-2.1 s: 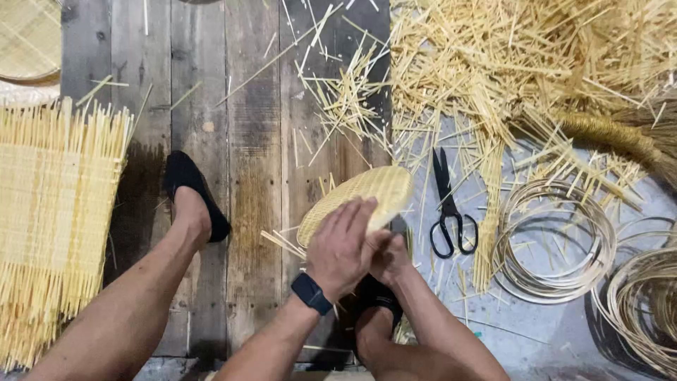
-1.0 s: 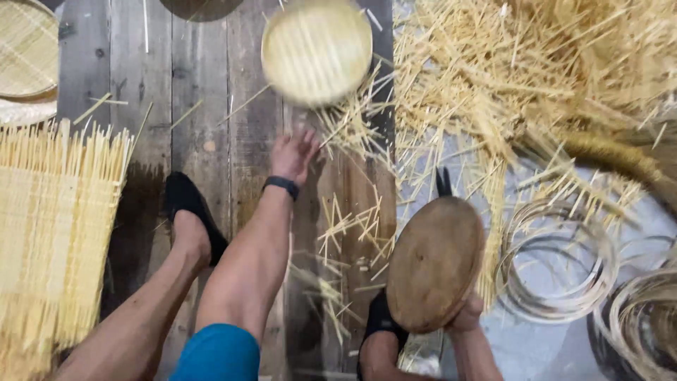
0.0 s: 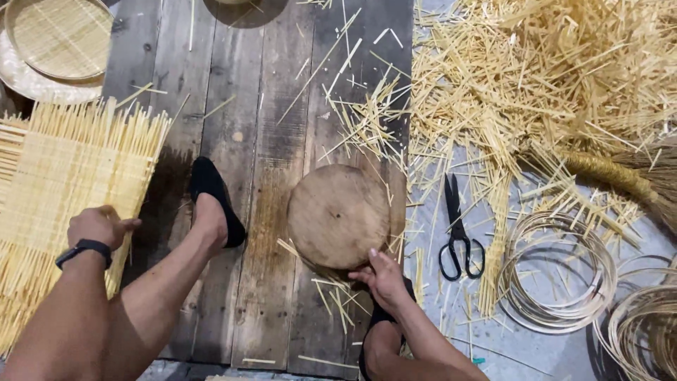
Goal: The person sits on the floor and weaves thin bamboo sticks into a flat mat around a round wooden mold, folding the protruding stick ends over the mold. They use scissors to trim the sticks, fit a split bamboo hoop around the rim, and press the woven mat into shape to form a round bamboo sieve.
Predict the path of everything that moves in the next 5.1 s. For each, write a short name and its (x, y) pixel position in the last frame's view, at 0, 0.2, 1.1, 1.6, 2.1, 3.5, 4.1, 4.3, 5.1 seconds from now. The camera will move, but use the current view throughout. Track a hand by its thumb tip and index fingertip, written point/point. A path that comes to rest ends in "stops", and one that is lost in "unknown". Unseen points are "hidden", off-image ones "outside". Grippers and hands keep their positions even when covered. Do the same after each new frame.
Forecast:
woven bamboo mat: (72, 201) (84, 183) (344, 208) (346, 204) (351, 196) (347, 203) stops
split bamboo hoop: hidden hidden hidden hidden hidden (451, 203) (360, 165) (358, 176) (351, 199)
left hand: (141, 222)/(115, 227) (71, 200)/(73, 195) (319, 234)/(299, 209) (324, 228)/(297, 197) (348, 238)/(365, 218) (376, 190)/(363, 171) (279, 154)/(290, 160) (284, 156)/(290, 166) (302, 197)/(298, 192)
right hand: (374, 249)/(362, 253) (383, 248)/(374, 249) (417, 231)/(415, 227) (381, 231)/(398, 213) (422, 226)/(433, 214) (525, 250)/(517, 239) (446, 143)/(418, 164) (443, 157)/(425, 180) (402, 200)/(406, 192)

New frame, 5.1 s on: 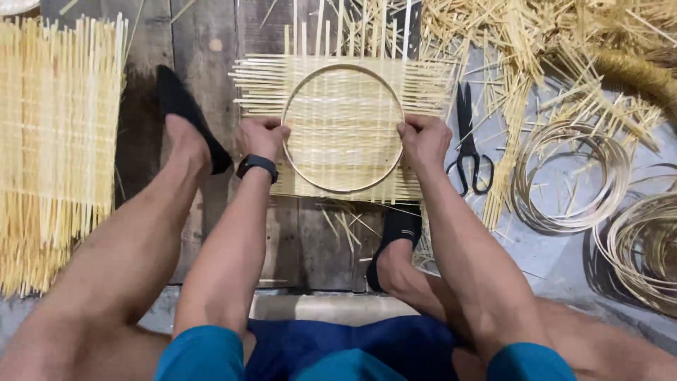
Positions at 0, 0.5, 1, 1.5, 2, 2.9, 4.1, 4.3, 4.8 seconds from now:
woven bamboo mat: (344, 127) (344, 127) (344, 127) (347, 115) (361, 106) (342, 129) (336, 138) (339, 121) (373, 123)
split bamboo hoop: (343, 128) (346, 132) (341, 131) (351, 122) (362, 112) (341, 133) (337, 141) (338, 122) (374, 123)
left hand: (286, 129)/(280, 124) (285, 136)/(280, 124) (284, 128)/(279, 124) (353, 66)/(351, 51) (360, 46)/(355, 54) (346, 60)/(340, 75) (298, 89)/(285, 92) (321, 80)/(298, 72) (376, 181)/(392, 168)
right hand: (402, 125)/(405, 116) (406, 125)/(410, 120) (402, 129)/(407, 124) (327, 182)/(333, 132) (327, 165)/(329, 130) (369, 66)/(372, 66) (355, 63)/(358, 48) (496, 128)/(500, 132) (451, 140)/(432, 145)

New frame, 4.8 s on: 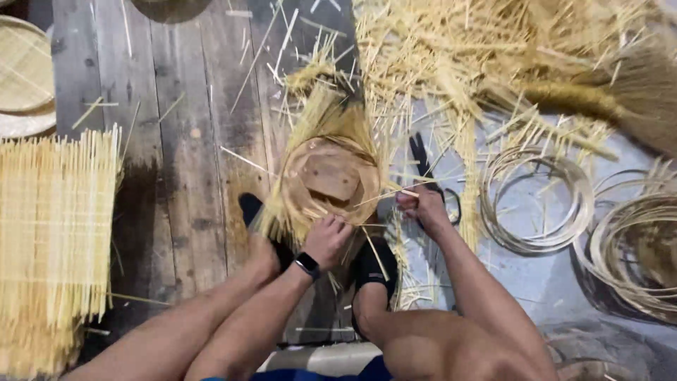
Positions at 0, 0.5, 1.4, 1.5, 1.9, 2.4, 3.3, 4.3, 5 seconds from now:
round wooden mold: (331, 180) (337, 203) (342, 180) (338, 185) (325, 195) (332, 181) (338, 182) (332, 187) (331, 188)
woven bamboo mat: (329, 182) (337, 204) (342, 183) (338, 189) (323, 198) (332, 184) (338, 186) (330, 188) (329, 189)
split bamboo hoop: (331, 182) (337, 201) (342, 180) (338, 185) (325, 195) (332, 181) (338, 182) (332, 187) (331, 188)
black scissors: (429, 182) (429, 182) (431, 187) (427, 193) (431, 203) (393, 161) (382, 153) stops
left hand: (343, 234)/(354, 220) (323, 165)/(306, 147) (374, 200)/(327, 151) (367, 207)/(327, 154) (340, 224)/(350, 177) (363, 188)/(323, 164) (364, 201)/(348, 166) (354, 201)/(328, 154) (343, 203)/(331, 157)
right hand: (416, 185)/(402, 193) (363, 177)/(377, 160) (423, 206)/(445, 194) (423, 223)/(452, 206) (431, 227)/(441, 220) (395, 179)/(423, 165) (407, 173)/(426, 157) (410, 164)/(417, 159) (405, 170)/(409, 163)

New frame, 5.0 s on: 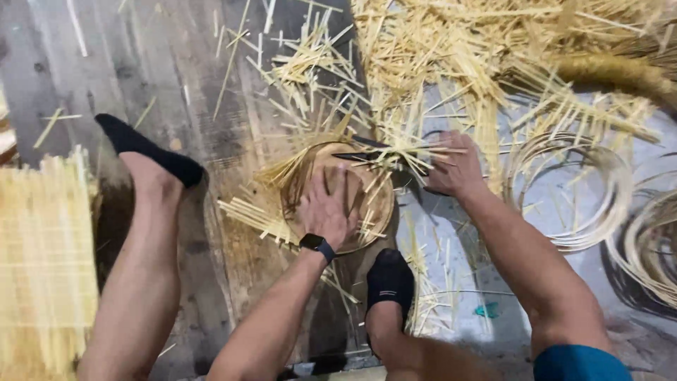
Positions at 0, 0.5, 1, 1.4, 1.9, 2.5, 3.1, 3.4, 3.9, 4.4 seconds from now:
round wooden mold: (341, 198) (342, 202) (341, 202) (338, 198) (339, 207) (336, 208) stops
woven bamboo mat: (338, 198) (341, 200) (341, 199) (338, 197) (339, 206) (336, 208) stops
split bamboo hoop: (341, 198) (342, 202) (341, 202) (338, 198) (339, 207) (336, 208) stops
black scissors: (400, 157) (392, 155) (386, 154) (382, 152) (383, 162) (379, 157) (393, 157) (393, 166) stops
left hand: (354, 213)/(339, 164) (364, 213)/(344, 168) (349, 227)/(360, 179) (371, 221)/(361, 183) (362, 235)/(367, 207) (354, 222)/(333, 173) (335, 231)/(347, 183) (367, 228)/(345, 190) (357, 240)/(350, 206) (348, 250)/(353, 211)
right hand: (422, 170)/(426, 161) (409, 164)/(417, 162) (419, 159)/(430, 147) (426, 161)/(431, 152) (420, 167)/(422, 150) (423, 163)/(435, 161) (434, 185)/(440, 176) (437, 176)/(438, 165) (433, 172)/(439, 164) (434, 169)/(438, 164)

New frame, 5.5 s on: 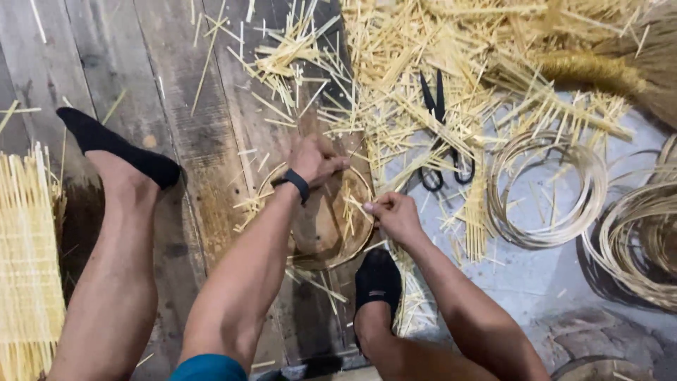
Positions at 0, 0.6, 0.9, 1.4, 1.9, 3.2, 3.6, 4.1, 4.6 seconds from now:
round wooden mold: (317, 214) (314, 213) (320, 208) (318, 213) (316, 208) (308, 201) (351, 218) (410, 221) (315, 227)
woven bamboo mat: (317, 214) (314, 213) (320, 208) (319, 213) (316, 208) (299, 187) (265, 202) (238, 33) hidden
split bamboo hoop: (317, 214) (314, 213) (320, 208) (319, 213) (316, 208) (302, 193) (265, 202) (238, 33) hidden
left hand: (349, 163)/(330, 153) (267, 170)/(265, 175) (278, 182)/(273, 179) (265, 232)/(267, 242) (278, 232)/(280, 235) (264, 232)/(259, 202) (208, 219)/(221, 208) (254, 142)/(262, 138) (260, 217)/(268, 210)
right hand: (367, 204)/(373, 209) (559, 122)/(557, 101) (373, 216)/(379, 200) (373, 225)/(376, 222) (362, 229)/(358, 224) (302, 231)/(351, 175) (372, 237)/(363, 192) (434, 254)/(423, 215) (378, 222)/(353, 212)

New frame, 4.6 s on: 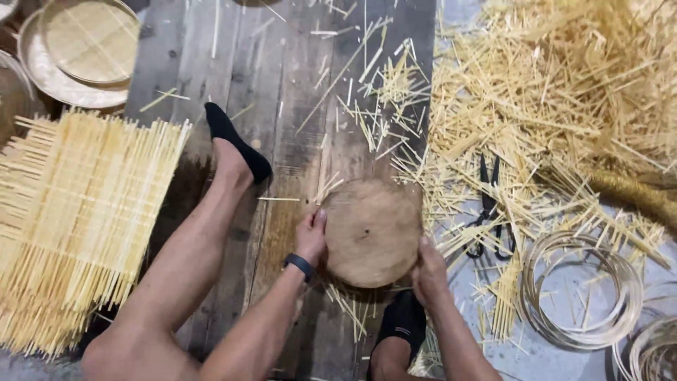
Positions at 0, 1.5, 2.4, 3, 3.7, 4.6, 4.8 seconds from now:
round wooden mold: (369, 232) (343, 217) (343, 217) hidden hidden hidden hidden
woven bamboo mat: (93, 206) (67, 205) (54, 214) (295, 170) (364, 208) (360, 202) (356, 196)
left hand: (323, 213)/(327, 211) (153, 231)/(102, 199) (142, 224)/(120, 211) (278, 252)/(302, 232) (341, 231)/(311, 201) (356, 238)/(370, 218) (348, 235)/(370, 216)
right hand: (430, 237)/(406, 226) (412, 253)/(404, 255) (395, 241)/(391, 240) (455, 224)/(417, 219) (426, 233)/(456, 214) (377, 197)/(398, 161) (368, 186)/(380, 147)

